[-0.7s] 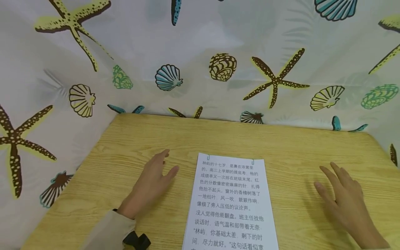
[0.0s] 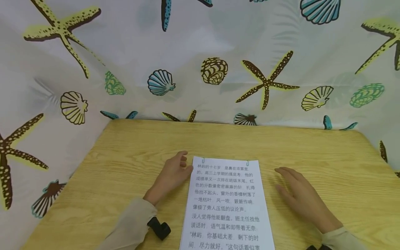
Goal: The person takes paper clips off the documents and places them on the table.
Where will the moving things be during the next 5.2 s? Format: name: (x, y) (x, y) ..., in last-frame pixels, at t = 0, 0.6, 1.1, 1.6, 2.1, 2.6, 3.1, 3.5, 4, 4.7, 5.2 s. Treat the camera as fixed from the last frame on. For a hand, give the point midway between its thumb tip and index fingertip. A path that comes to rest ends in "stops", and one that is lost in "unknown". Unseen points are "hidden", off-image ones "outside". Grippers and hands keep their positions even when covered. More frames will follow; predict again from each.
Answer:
green paper clip: (248, 163) (248, 163) (248, 163) (248, 163) (254, 158) (256, 160) (256, 159) (257, 157) (258, 160) (258, 161) (262, 160)
left hand: (181, 155) (186, 156) (191, 159) (190, 158) (190, 158) (186, 157) stops
right hand: (257, 172) (240, 161) (234, 157) (238, 150) (239, 150) (240, 151) (240, 151) (241, 149) (240, 154) (241, 154) (244, 154)

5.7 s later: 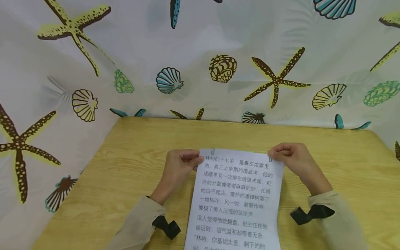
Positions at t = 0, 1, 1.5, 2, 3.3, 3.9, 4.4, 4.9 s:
stack of printed white papers: (236, 213) (230, 217) (228, 220) (229, 218) (234, 209) (235, 205) stops
green paper clip: (270, 158) (269, 167) (275, 154) (273, 159) (311, 152) (330, 157) (335, 162) (331, 169)
right hand: (252, 150) (252, 160) (258, 150) (258, 153) (293, 147) (309, 152) (313, 156) (311, 162)

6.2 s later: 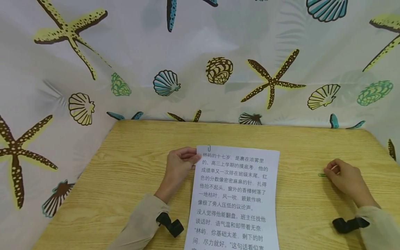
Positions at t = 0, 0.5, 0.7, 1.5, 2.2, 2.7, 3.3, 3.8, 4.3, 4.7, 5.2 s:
stack of printed white papers: (234, 206) (234, 207) (235, 207) (237, 207) (239, 206) (239, 207) (240, 209) (240, 211) stops
left hand: (190, 151) (190, 151) (191, 151) (193, 151) (200, 141) (203, 145) (203, 146) (199, 147) (199, 148) (199, 146) (199, 142)
right hand: (302, 164) (272, 156) (263, 156) (252, 164) (254, 164) (253, 164) (253, 165) (253, 165) (254, 167) stops

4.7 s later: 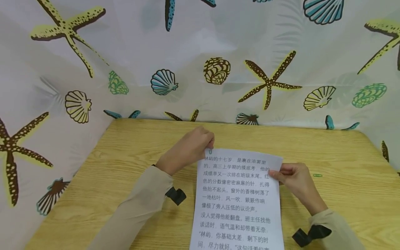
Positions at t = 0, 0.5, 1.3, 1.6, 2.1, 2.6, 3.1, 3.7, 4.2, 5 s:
stack of printed white papers: (238, 210) (239, 210) (240, 210) (240, 209) (242, 208) (243, 208) stops
green paper clip: (210, 151) (209, 147) (207, 146) (205, 145) (191, 144) (179, 152) (179, 157) (181, 162) (183, 168) (184, 171)
left hand: (196, 145) (196, 142) (192, 139) (190, 139) (176, 139) (167, 145) (168, 150) (171, 155) (171, 160) (174, 162)

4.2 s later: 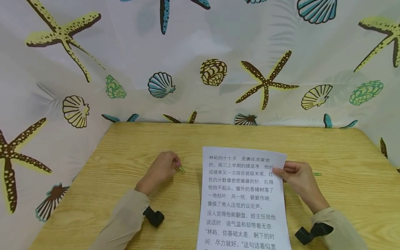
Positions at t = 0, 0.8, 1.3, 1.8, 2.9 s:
stack of printed white papers: (243, 208) (245, 206) (245, 204) (245, 199) (244, 197)
left hand: (170, 162) (173, 164) (177, 157) (192, 158) (200, 161)

